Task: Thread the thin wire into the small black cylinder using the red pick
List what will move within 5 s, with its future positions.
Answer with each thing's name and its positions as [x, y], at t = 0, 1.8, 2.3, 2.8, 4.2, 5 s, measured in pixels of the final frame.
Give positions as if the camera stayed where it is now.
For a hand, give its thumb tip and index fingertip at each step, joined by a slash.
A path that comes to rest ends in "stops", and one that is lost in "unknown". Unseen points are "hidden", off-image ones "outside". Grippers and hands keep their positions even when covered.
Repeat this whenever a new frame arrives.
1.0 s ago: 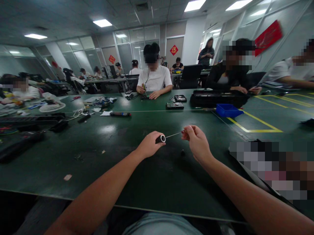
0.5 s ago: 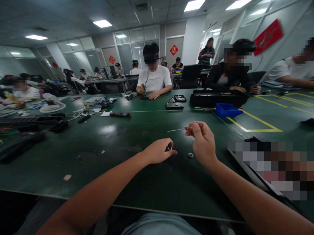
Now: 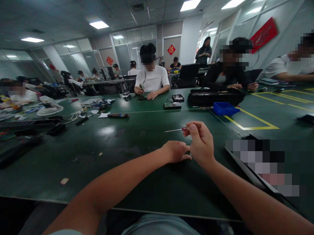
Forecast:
red-handled metal pick: [181, 129] [178, 133] [177, 133] [176, 134] [177, 134] [174, 135]
small black cylinder with silver rim: hidden hidden hidden [57, 135] [161, 141] [158, 140]
right hand: [191, 124]/[186, 125] [185, 127]/[181, 128] [184, 127]/[180, 129] [183, 128]/[179, 130] [182, 126]/[180, 130] [176, 133]/[173, 130]

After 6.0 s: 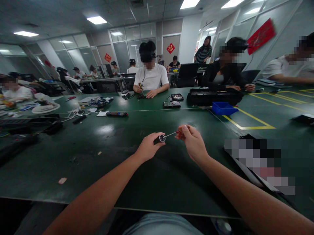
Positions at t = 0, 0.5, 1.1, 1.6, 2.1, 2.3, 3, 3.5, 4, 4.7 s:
red-handled metal pick: [176, 133] [178, 132] [174, 134] [176, 133] [175, 136] [175, 135] [175, 133] [177, 133] [182, 129] [181, 129]
small black cylinder with silver rim: [160, 139] [161, 140] [160, 139] [160, 139] [159, 140] [159, 140] [159, 137] [158, 138] [164, 146] hidden
small round black end cap: [162, 138] [163, 140] [162, 138] [163, 139] [162, 140] [161, 140] [161, 137] [161, 138] [179, 154] [177, 151]
left hand: [164, 143]/[166, 135] [164, 145]/[166, 137] [164, 144]/[165, 136] [164, 145]/[166, 136] [164, 145]/[165, 137] [163, 145]/[165, 137] [163, 142]/[164, 133] [163, 143]/[164, 132] [172, 151]/[169, 145] [179, 154]/[179, 152]
right hand: [182, 125]/[179, 128] [184, 124]/[181, 128] [178, 129]/[176, 131] [180, 128]/[177, 130] [178, 132]/[176, 134] [178, 128]/[175, 131] [182, 125]/[178, 129] [184, 125]/[181, 129] [191, 123]/[186, 125] [191, 123]/[185, 126]

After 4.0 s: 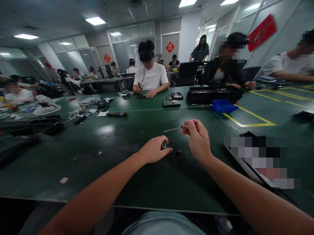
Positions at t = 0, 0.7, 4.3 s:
red-handled metal pick: [181, 127] [180, 128] [175, 132]
left hand: [171, 149]/[168, 144] [178, 153]/[178, 150] [78, 128]/[78, 126]
right hand: [189, 121]/[184, 124] [189, 121]/[183, 124] [181, 124]/[178, 128]

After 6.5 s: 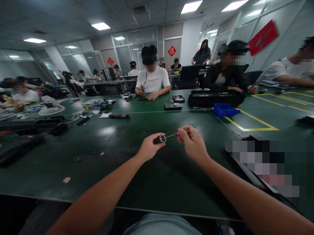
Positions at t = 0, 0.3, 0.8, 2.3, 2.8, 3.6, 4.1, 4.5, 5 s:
small black cylinder with silver rim: [160, 139] [159, 139] [158, 139] [161, 140] [161, 140] [160, 141] [160, 142] [159, 142] [154, 134]
small round black end cap: [163, 138] [162, 138] [161, 138] [164, 140] [164, 139] [163, 141] [163, 142] [163, 142] [165, 145]
left hand: [164, 144]/[165, 134] [163, 144]/[164, 134] [162, 143]/[163, 134] [164, 145]/[167, 135] [164, 145]/[166, 136] [164, 146]/[166, 137] [163, 147]/[166, 137] [162, 146]/[164, 138] [158, 135]/[157, 130]

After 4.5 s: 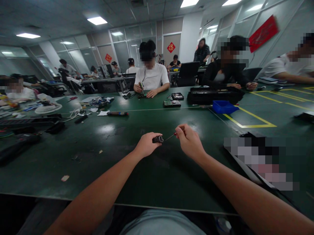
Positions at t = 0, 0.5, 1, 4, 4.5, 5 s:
small black cylinder with silver rim: [158, 139] [152, 131] hidden hidden hidden hidden
left hand: [161, 144]/[163, 135] [157, 132]/[156, 128] [162, 144]/[166, 140] unknown

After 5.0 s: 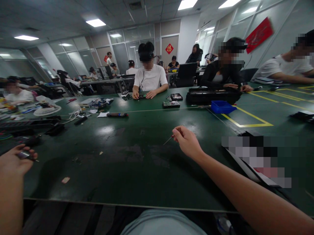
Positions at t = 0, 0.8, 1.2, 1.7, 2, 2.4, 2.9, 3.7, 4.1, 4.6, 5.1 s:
red-handled metal pick: [172, 136] [172, 136] [178, 127] [178, 131] [175, 132] [175, 131] [172, 135] [172, 134] [173, 132] stops
small black cylinder with silver rim: hidden [137, 133] [167, 145] [159, 138] stops
right hand: [174, 130]/[173, 134] [175, 128]/[174, 133] [183, 123]/[182, 125] [182, 125]/[180, 127] [180, 127]/[178, 128] [179, 127]/[177, 128] [172, 132]/[176, 134] [177, 130]/[172, 131] [177, 127]/[174, 129] [182, 123]/[180, 127] [180, 125]/[177, 127]

